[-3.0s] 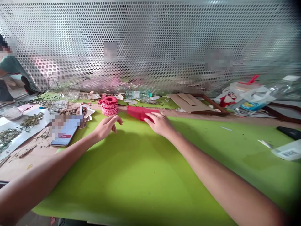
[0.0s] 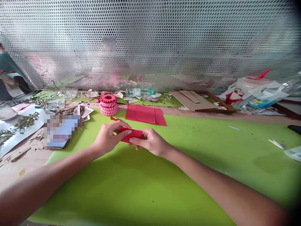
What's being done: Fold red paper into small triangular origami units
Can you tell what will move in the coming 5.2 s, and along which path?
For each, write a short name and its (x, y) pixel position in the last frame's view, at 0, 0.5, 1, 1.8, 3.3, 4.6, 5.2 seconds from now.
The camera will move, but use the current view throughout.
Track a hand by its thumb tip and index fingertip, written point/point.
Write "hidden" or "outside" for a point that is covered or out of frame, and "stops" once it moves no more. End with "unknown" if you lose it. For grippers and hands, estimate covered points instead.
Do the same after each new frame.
red paper being folded: (131, 136) (131, 135) (131, 136) (134, 131) (124, 118) (132, 137) (135, 129)
left hand: (131, 131)/(129, 130) (129, 130)/(129, 130) (130, 130)/(129, 131) (134, 136)/(130, 123) (124, 121)/(119, 129) (129, 134)/(131, 135) (119, 122)/(120, 123)
right hand: (129, 141)/(128, 141) (129, 139)/(129, 140) (129, 139)/(129, 140) (130, 142)/(129, 141) (143, 118)/(143, 122) (135, 135)/(134, 134) (140, 128)/(139, 131)

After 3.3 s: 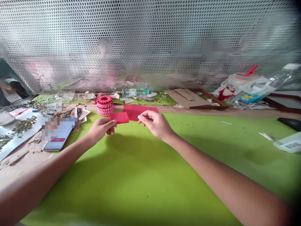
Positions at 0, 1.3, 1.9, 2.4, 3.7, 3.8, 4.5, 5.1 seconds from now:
red paper being folded: (119, 118) (128, 136) (130, 127) (129, 136) (129, 129) (128, 128) (131, 124) (131, 137)
left hand: (119, 121)/(115, 128) (125, 133)/(126, 134) (115, 121)/(116, 122) (124, 130)/(125, 132) (125, 128)/(123, 132) (125, 128)/(122, 132) (123, 125)/(119, 130) (128, 144)/(133, 126)
right hand: (138, 117)/(138, 121) (130, 134)/(130, 133) (135, 127)/(134, 130) (133, 131)/(131, 134) (134, 131)/(130, 131) (134, 128)/(130, 127) (134, 122)/(139, 128) (129, 128)/(126, 131)

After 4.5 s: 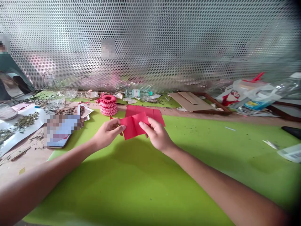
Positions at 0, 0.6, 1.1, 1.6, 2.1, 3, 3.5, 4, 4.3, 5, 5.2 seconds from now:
red paper being folded: (135, 126) (134, 138) (134, 139) (128, 134) (130, 131) (131, 131) (132, 136) (131, 130) (132, 131) (132, 134) (131, 129)
left hand: (126, 125)/(123, 130) (131, 145)/(136, 127) (131, 140)/(131, 135) (132, 137)/(129, 134) (126, 126)/(126, 128) (120, 124)/(121, 126) (129, 133)/(131, 135) (125, 126)/(125, 128) (126, 125)/(127, 128) (126, 130)/(130, 126) (122, 125)/(128, 125)
right hand: (138, 123)/(142, 130) (133, 129)/(129, 132) (134, 128)/(131, 135) (133, 135)/(132, 136) (138, 129)/(136, 131) (138, 130)/(136, 133) (136, 134)/(134, 137) (141, 129)/(139, 131) (136, 131)/(134, 129) (134, 133)/(142, 138) (137, 133)/(139, 134)

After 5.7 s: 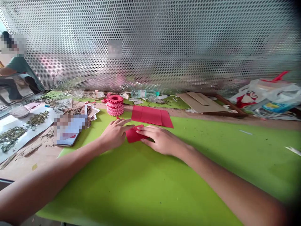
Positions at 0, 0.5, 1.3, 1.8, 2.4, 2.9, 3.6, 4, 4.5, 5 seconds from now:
red paper being folded: (135, 134) (136, 135) (137, 135) (136, 134) (140, 135) (142, 134) (143, 134) (138, 138) (141, 133) (141, 133)
left hand: (124, 131)/(135, 126) (130, 136)/(135, 128) (130, 135)/(136, 130) (131, 135)/(136, 130) (128, 135)/(134, 129) (132, 138)/(135, 128) (132, 133)/(136, 125) (138, 136)/(137, 135) (144, 145)/(141, 120) (143, 141)/(143, 124)
right hand: (142, 140)/(136, 132) (143, 136)/(135, 131) (141, 137)/(134, 131) (140, 137)/(134, 131) (141, 137)/(135, 131) (140, 141)/(136, 128) (140, 137)/(137, 129) (138, 139)/(135, 141) (137, 133)/(135, 137) (138, 132)/(137, 135)

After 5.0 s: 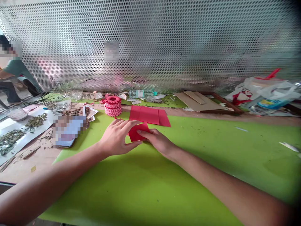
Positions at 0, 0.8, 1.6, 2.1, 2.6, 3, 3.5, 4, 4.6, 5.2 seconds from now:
red paper being folded: (138, 132) (135, 129) (136, 128) (137, 129) (137, 129) (140, 126) (137, 129) (133, 124) (135, 135) (135, 136)
left hand: (141, 141)/(140, 124) (134, 131)/(137, 127) (133, 127)/(133, 123) (133, 128)/(133, 127) (135, 132)/(135, 128) (130, 127)/(129, 120) (137, 133)/(136, 138) (136, 126)/(130, 134) (133, 130)/(138, 125) (134, 133)/(134, 136)
right hand: (136, 132)/(135, 135) (137, 133)/(136, 125) (139, 128)/(137, 125) (136, 132)/(134, 128) (135, 133)/(134, 135) (139, 129)/(139, 132) (136, 134)/(135, 137) (139, 136)/(135, 131) (137, 144)/(133, 144) (139, 139)/(137, 139)

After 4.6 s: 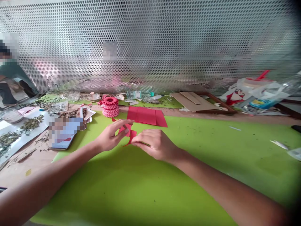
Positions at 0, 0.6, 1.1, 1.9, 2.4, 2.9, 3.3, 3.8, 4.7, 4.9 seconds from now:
left hand: (129, 130)/(135, 126) (131, 133)/(131, 137) (129, 135)/(133, 136) (133, 136)/(133, 136) (133, 137)/(133, 137) (131, 132)/(132, 133) (132, 133)/(132, 135) (128, 131)/(130, 132) (130, 130)/(131, 131) (130, 130)/(131, 132)
right hand: (134, 144)/(130, 145) (136, 140)/(134, 139) (138, 135)/(136, 137) (138, 139)/(138, 141) (137, 140)/(138, 141) (139, 138)/(137, 129) (138, 136)/(136, 134) (140, 134)/(135, 132) (136, 132)/(134, 129) (137, 132)/(135, 131)

